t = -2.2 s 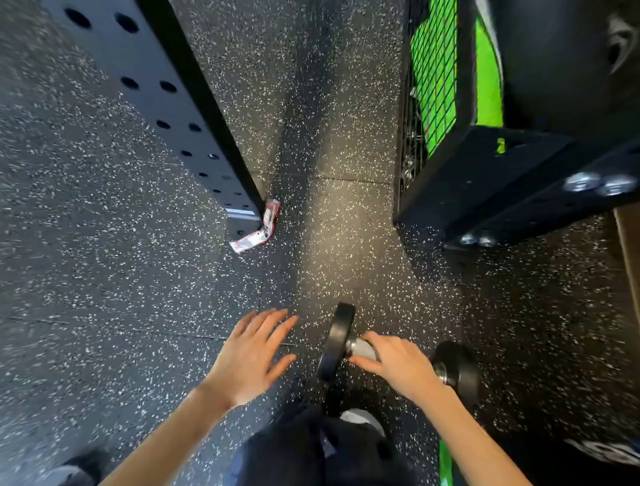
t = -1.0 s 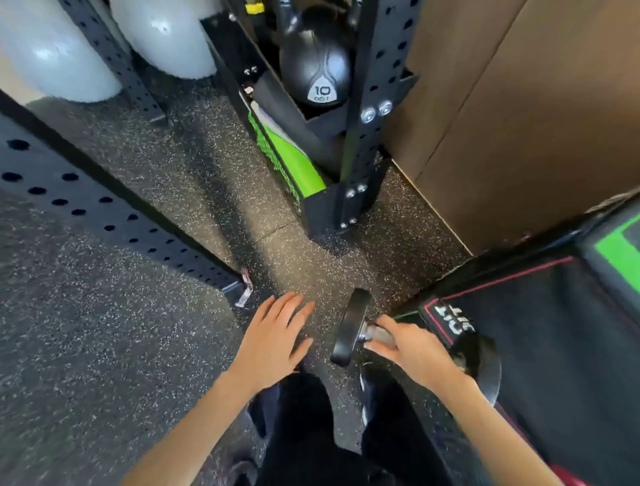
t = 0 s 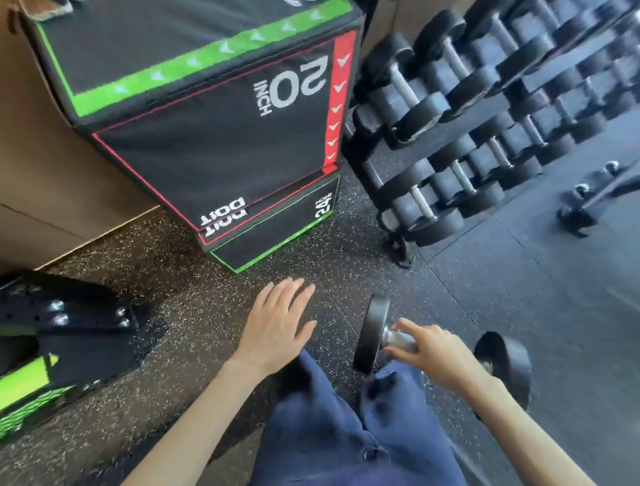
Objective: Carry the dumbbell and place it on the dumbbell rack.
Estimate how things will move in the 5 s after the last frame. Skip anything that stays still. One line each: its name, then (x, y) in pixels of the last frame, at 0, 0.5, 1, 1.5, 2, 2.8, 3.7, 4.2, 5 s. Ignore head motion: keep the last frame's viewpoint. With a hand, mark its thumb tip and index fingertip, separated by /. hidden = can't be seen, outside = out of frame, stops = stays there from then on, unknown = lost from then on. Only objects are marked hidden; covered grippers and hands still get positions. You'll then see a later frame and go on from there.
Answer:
small black dumbbell marked 2: (440, 353) (635, 377) outside outside outside outside outside outside outside
left hand: (311, 319)/(306, 290) (504, 285)/(495, 261) outside outside outside outside outside outside outside
right hand: (382, 345)/(394, 326) (569, 344)/(574, 337) outside outside outside outside outside outside outside

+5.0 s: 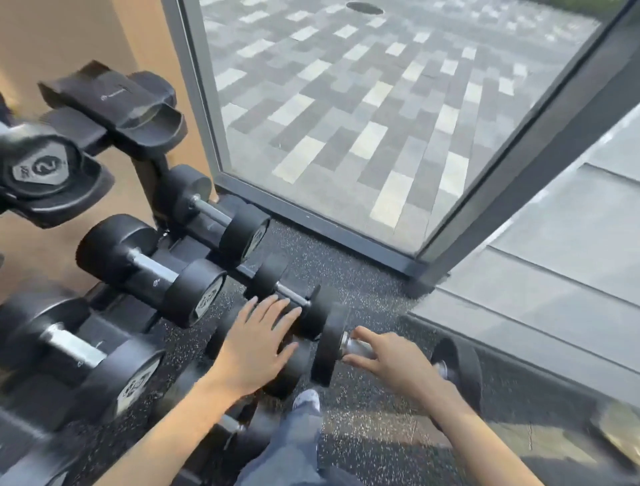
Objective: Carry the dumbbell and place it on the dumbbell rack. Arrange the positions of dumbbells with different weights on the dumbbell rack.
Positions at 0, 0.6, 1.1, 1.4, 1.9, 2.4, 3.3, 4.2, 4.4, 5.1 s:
small black dumbbell marked 2: (398, 361) (372, 236) (389, 157) (367, 135) (279, 91) (173, 58) (101, 64) (103, 72) stops
left hand: (292, 344)/(289, 317) (284, 266)/(273, 251) (335, 186)/(312, 186) (318, 175)/(295, 180) (249, 141)/(225, 142) (204, 140)/(180, 150) (183, 125)/(164, 140) (226, 119)/(198, 115) (259, 127)/(232, 124) (340, 171)/(312, 172)
right hand: (342, 356)/(354, 338) (333, 255)/(334, 242) (367, 181)/(355, 173) (354, 161)/(337, 156) (273, 117)/(251, 117) (187, 90)/(163, 96) (135, 83)/(116, 98) (247, 88)/(222, 62) (277, 106)/(254, 82) (346, 142)/(323, 121)

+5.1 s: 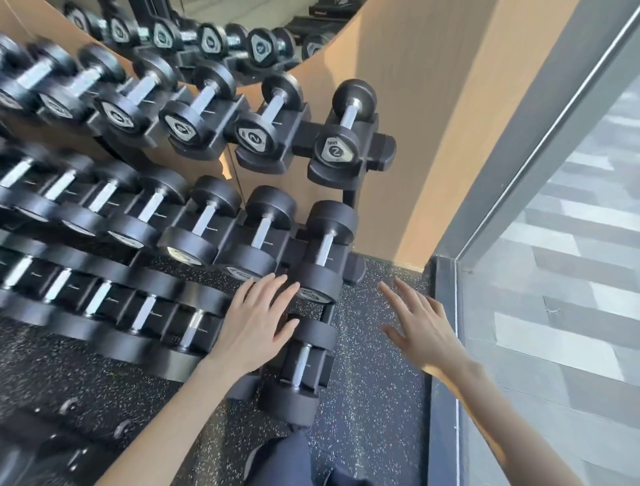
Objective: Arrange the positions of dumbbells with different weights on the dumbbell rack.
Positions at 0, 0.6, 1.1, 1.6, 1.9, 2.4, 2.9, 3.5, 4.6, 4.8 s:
left hand: (293, 317)/(290, 287) (269, 189)/(276, 172) (320, 149)/(322, 127) (330, 133)/(333, 124) (327, 132)/(324, 129) (321, 139)/(317, 134) (316, 146)/(314, 133) (253, 190)/(248, 162) (242, 134)/(249, 132) (244, 124)/(250, 120)
right hand: (380, 325)/(381, 279) (329, 203)/(335, 171) (340, 142)/(349, 126) (345, 133)/(346, 138) (342, 131)/(343, 136) (342, 141)/(344, 144) (343, 139)/(350, 131) (308, 204)/(325, 177) (240, 120)/(256, 120) (254, 118)/(266, 126)

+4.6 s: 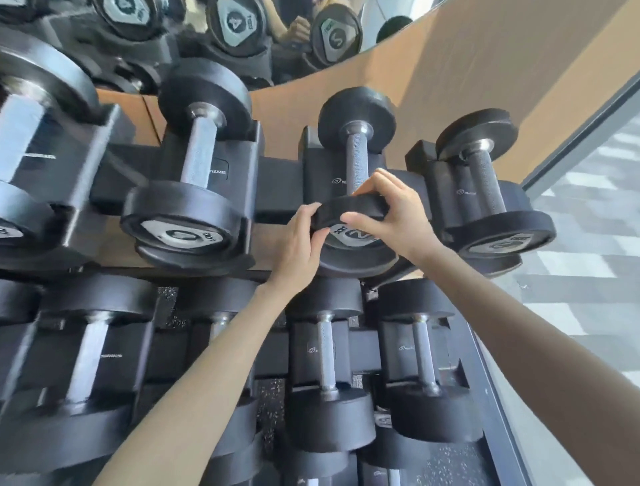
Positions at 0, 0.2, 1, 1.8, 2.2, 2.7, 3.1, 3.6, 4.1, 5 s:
black dumbbell marked 4: (198, 155) (198, 155) (198, 155) (198, 155) (202, 150) (191, 151) (193, 147) (179, 146) (185, 148) (196, 153)
left hand: (324, 224)/(318, 209) (343, 211)/(335, 195) (326, 228)/(317, 203) (136, 304)/(115, 252) (193, 216)/(194, 173) (153, 211)/(155, 190) (196, 196)/(190, 177) (104, 179)/(142, 180) (124, 203)/(151, 195) outside
right hand: (341, 208)/(360, 199) (373, 203)/(379, 207) (394, 222)/(394, 201) (266, 302)/(279, 246) (206, 245)/(223, 207) (171, 227)/(199, 184) (204, 213)/(213, 200) (157, 197)/(191, 176) (126, 192)/(179, 176) (184, 426)/(204, 346)

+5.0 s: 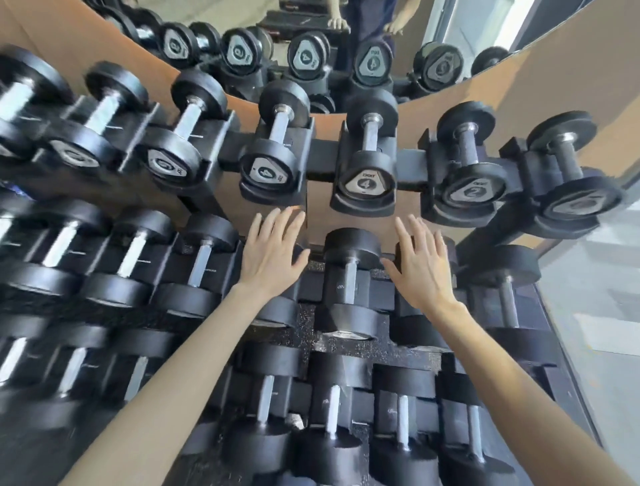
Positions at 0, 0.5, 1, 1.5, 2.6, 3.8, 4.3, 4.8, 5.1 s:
left hand: (304, 250)/(296, 221) (267, 244)/(260, 214) (240, 178)/(240, 155) (278, 158)/(275, 143) (261, 147)/(257, 143) (160, 166)/(158, 142) (119, 234)/(120, 205) (144, 156)/(144, 129) (179, 156)/(176, 130)
right hand: (387, 261)/(401, 222) (346, 238)/(356, 199) (293, 209)/(301, 177) (280, 180)/(293, 163) (282, 173)/(284, 158) (232, 166)/(242, 123) (198, 246)/(201, 210) (180, 180)/(185, 146) (182, 172)/(197, 142)

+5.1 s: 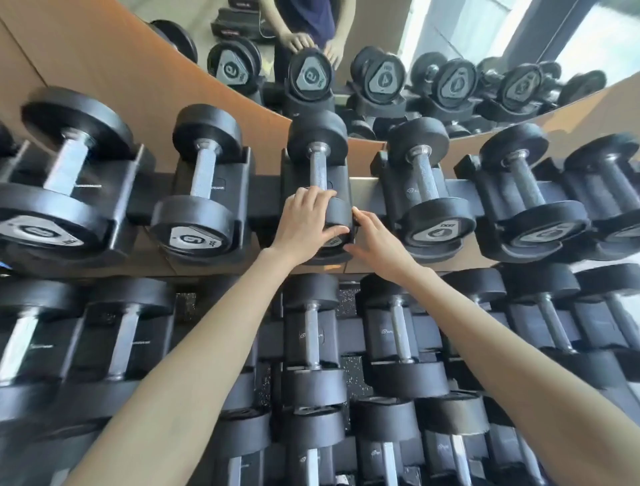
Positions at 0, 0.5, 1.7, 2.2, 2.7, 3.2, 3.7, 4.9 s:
black dumbbell marked 6: (318, 176) (311, 175) (310, 175) (314, 177) (324, 179) (319, 179) (314, 177) (277, 179)
left hand: (344, 227)/(328, 193) (327, 218)/(308, 197) (297, 222)/(288, 198) (292, 230)/(282, 215) (258, 244)/(238, 217) (306, 241)/(293, 199) (299, 236)/(283, 209) (177, 235)/(170, 191)
right hand: (345, 246)/(354, 205) (335, 245)/(341, 211) (331, 241)/(333, 209) (334, 234)/(333, 200) (356, 225)/(361, 203) (338, 243)/(349, 198) (342, 236)/(344, 207) (215, 248)/(231, 205)

